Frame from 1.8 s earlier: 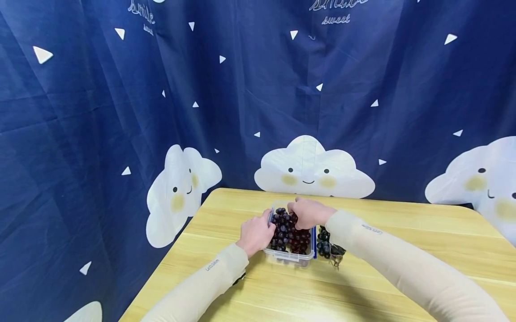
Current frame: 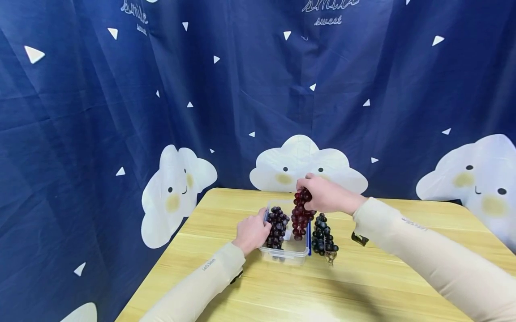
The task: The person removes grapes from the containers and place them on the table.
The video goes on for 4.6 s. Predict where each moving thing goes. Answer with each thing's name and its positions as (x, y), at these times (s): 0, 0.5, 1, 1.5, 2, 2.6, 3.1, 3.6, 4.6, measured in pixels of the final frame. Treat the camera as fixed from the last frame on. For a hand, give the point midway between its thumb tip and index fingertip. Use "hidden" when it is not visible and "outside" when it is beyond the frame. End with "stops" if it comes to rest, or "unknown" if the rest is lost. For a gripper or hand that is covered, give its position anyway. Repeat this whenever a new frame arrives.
red grape bunch: (302, 213) (314, 203) (334, 200) (346, 198) (346, 199) (350, 210) (352, 223) (352, 235) (360, 249)
right hand: (303, 199) (315, 189) (333, 187) (343, 185) (344, 185) (350, 199) (350, 214) (354, 229) (366, 258)

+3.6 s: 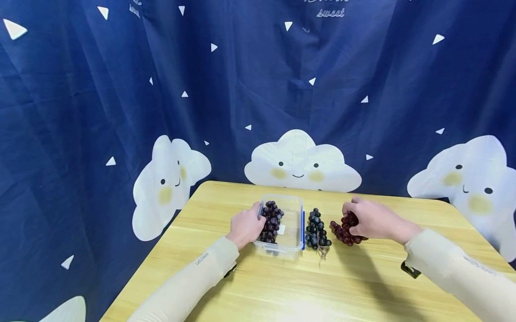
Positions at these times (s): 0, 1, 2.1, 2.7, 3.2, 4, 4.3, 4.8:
red grape bunch: (347, 231) (354, 245) (367, 253) (367, 253) (369, 251) (370, 249) (366, 245) (353, 235)
right hand: (349, 225) (361, 254) (354, 246) (339, 232) (345, 239) (344, 232) (341, 223) (338, 211)

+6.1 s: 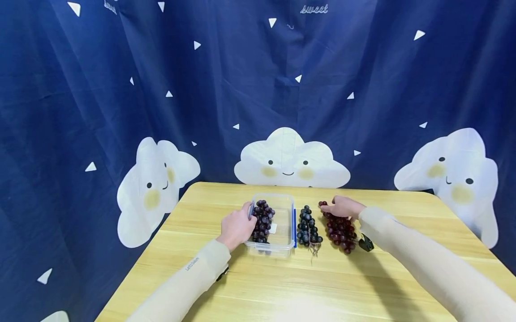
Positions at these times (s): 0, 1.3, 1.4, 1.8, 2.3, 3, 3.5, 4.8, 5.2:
red grape bunch: (339, 229) (338, 230) (338, 231) (341, 231) (340, 232) (347, 234) (353, 235) (363, 236) (362, 240)
right hand: (327, 210) (335, 220) (335, 221) (337, 222) (335, 217) (333, 217) (335, 218) (333, 213) (336, 205)

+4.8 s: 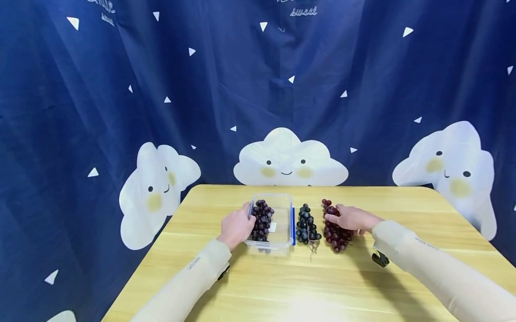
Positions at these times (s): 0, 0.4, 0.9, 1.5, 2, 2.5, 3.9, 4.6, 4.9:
right hand: (330, 211) (332, 203) (315, 189) (289, 184) (276, 186) (262, 192) (256, 209) stops

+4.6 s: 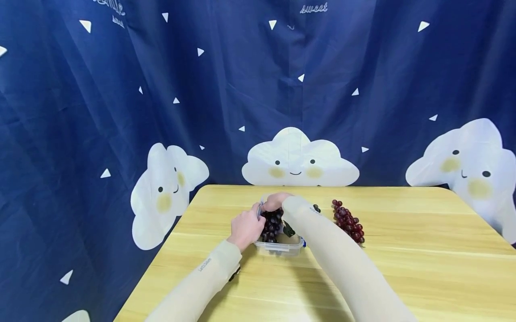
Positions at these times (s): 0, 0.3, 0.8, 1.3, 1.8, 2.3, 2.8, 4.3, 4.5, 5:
dark purple grape bunch: (272, 224) (271, 223) (272, 224) (273, 223) (276, 220) (277, 219) (283, 214) (325, 187) (339, 188) (364, 191)
right hand: (263, 209) (264, 213) (262, 215) (263, 208) (265, 205) (267, 207) (272, 201) (320, 172) (332, 172) (360, 176)

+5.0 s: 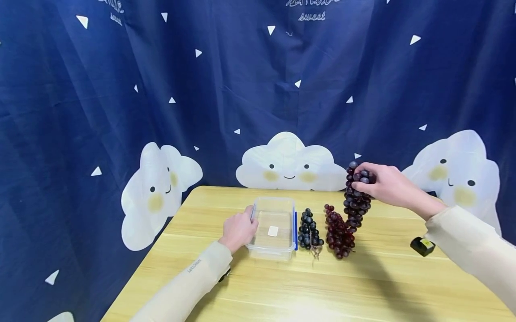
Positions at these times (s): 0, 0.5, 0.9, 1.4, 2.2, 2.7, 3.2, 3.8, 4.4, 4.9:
dark purple grape bunch: (357, 196) (375, 208) (383, 218) (391, 229) (377, 225) (373, 224) (369, 221) stops
right hand: (353, 181) (371, 192) (378, 202) (384, 213) (371, 208) (366, 205) (360, 205) (360, 202) (365, 207) (367, 216)

